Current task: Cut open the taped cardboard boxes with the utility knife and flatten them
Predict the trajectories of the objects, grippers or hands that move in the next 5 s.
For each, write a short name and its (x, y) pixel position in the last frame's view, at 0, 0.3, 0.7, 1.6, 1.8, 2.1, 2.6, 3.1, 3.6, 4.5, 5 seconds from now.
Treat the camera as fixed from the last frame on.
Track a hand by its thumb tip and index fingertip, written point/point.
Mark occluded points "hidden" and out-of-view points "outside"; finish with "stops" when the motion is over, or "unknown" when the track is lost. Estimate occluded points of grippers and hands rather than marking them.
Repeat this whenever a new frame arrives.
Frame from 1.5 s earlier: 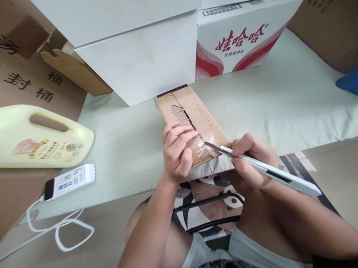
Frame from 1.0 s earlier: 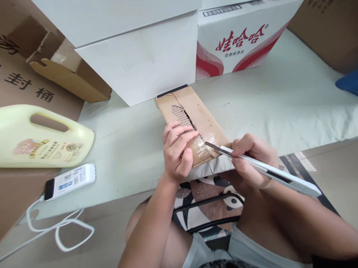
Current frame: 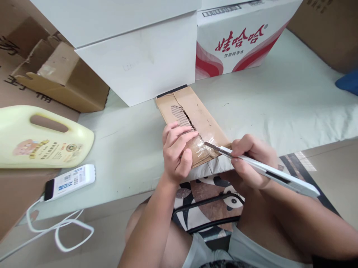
white utility knife: (262, 168) (262, 168) (262, 168) (262, 169) (262, 169) (262, 169) (261, 169) (261, 170) (262, 170) (266, 166) (271, 163)
right hand: (230, 162)/(239, 163) (229, 162)/(238, 162) (229, 162)/(238, 162) (230, 161)/(237, 163) (230, 161)/(237, 163) (230, 162)/(236, 162) (230, 163)/(237, 163) (229, 163)/(236, 163) (229, 162)/(237, 163) (231, 158)/(242, 166) (239, 154)/(245, 163)

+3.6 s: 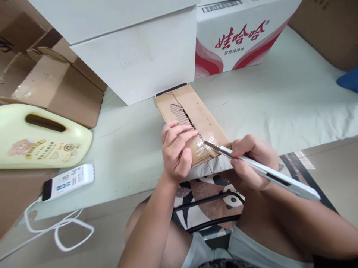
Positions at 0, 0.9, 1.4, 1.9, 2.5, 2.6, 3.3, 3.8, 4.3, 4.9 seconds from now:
small taped brown cardboard box: (191, 123) (191, 123) (191, 124) (191, 123) (195, 120) (195, 120) (192, 118) (196, 118) stops
white utility knife: (263, 170) (267, 166) (272, 163) (263, 155) (267, 151) (265, 152) (266, 153) (260, 156) (259, 158) (263, 152)
left hand: (187, 148)/(198, 136) (188, 148)/(198, 136) (188, 148)/(199, 136) (187, 149)/(198, 133) (212, 157)/(204, 124) (207, 157)/(197, 121) (199, 150)/(187, 131) (205, 150)/(198, 133) stops
right hand: (229, 162)/(237, 163) (231, 158)/(243, 166) (240, 154)/(245, 163) (230, 148)/(235, 153) (239, 143)/(240, 147) (241, 144)/(241, 148) (246, 143)/(242, 146) (229, 144)/(237, 148) (225, 147)/(234, 150) (228, 144)/(236, 148)

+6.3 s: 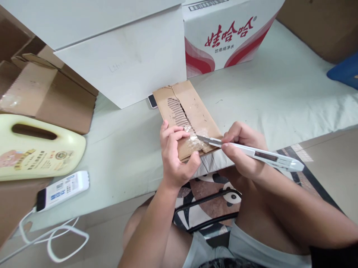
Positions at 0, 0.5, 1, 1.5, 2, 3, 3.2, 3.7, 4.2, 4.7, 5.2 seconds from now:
white utility knife: (251, 151) (258, 156) (265, 155) (271, 162) (257, 171) (258, 167) (258, 167) (258, 167) (257, 167) (260, 165) (257, 159)
right hand: (221, 146)/(228, 148) (226, 149)/(232, 152) (229, 149)/(235, 154) (230, 154)/(239, 159) (225, 157)/(231, 161) (225, 158)/(232, 159) (226, 158)/(233, 159) (226, 157)/(232, 159) (224, 157)/(231, 158) (229, 155)/(236, 159) (224, 151)/(232, 154)

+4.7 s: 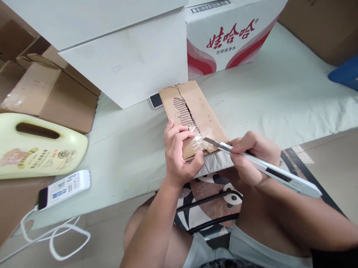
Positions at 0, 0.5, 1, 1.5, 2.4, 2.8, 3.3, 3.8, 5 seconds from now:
white utility knife: (262, 165) (259, 160) (263, 155) (271, 163) (268, 155) (272, 157) (272, 158) (269, 155) (268, 154)
right hand: (231, 156)/(237, 160) (226, 151)/(234, 155) (236, 147)/(238, 148) (235, 151)/(243, 157) (234, 148)/(238, 151) (237, 149)/(242, 153) (238, 150)/(244, 154) (237, 147)/(243, 153) (239, 147)/(242, 150)

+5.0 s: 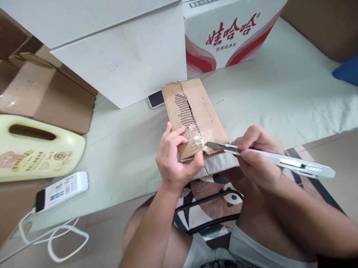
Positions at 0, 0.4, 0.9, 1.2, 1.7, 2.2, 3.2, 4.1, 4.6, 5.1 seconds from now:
small taped brown cardboard box: (194, 118) (194, 119) (194, 119) (195, 118) (194, 118) (194, 118) (194, 117) (193, 118) (187, 118) (191, 118)
white utility knife: (270, 158) (270, 158) (270, 158) (270, 158) (269, 158) (268, 157) (268, 158) (263, 158) (259, 159) (261, 160)
left hand: (198, 150)/(190, 145) (197, 150)/(190, 144) (197, 150)/(190, 144) (198, 150)/(190, 145) (196, 150)/(189, 145) (197, 150)/(189, 144) (198, 150)/(189, 144) (195, 150)/(187, 144) (188, 150)/(179, 145) (195, 152)/(181, 147)

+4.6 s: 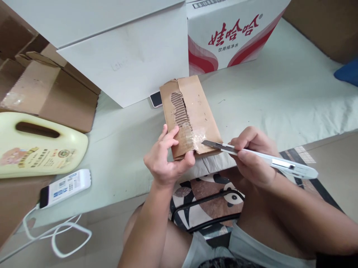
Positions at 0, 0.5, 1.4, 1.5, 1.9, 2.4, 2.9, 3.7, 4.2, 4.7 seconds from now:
small taped brown cardboard box: (189, 117) (193, 117) (206, 121) (207, 121) (206, 121) (206, 122) (202, 122) (210, 128) (204, 128) (207, 125)
white utility knife: (260, 157) (262, 158) (280, 166) (280, 165) (269, 155) (271, 154) (269, 143) (252, 155) (251, 156) (252, 150)
left hand: (190, 148)/(181, 144) (197, 150)/(184, 145) (207, 152)/(197, 148) (207, 152)/(197, 148) (208, 153)/(196, 148) (206, 154)/(194, 147) (198, 154)/(183, 145) (190, 153)/(187, 148) (167, 147)/(169, 147) (173, 140)/(174, 140)
right hand: (237, 150)/(237, 152) (237, 151)/(237, 152) (238, 151)/(245, 156) (239, 149)/(246, 154) (233, 145)/(238, 150) (231, 149)/(239, 152) (244, 138)/(248, 143) (227, 153)/(228, 152) (227, 151)/(229, 152) (227, 150)/(231, 142)

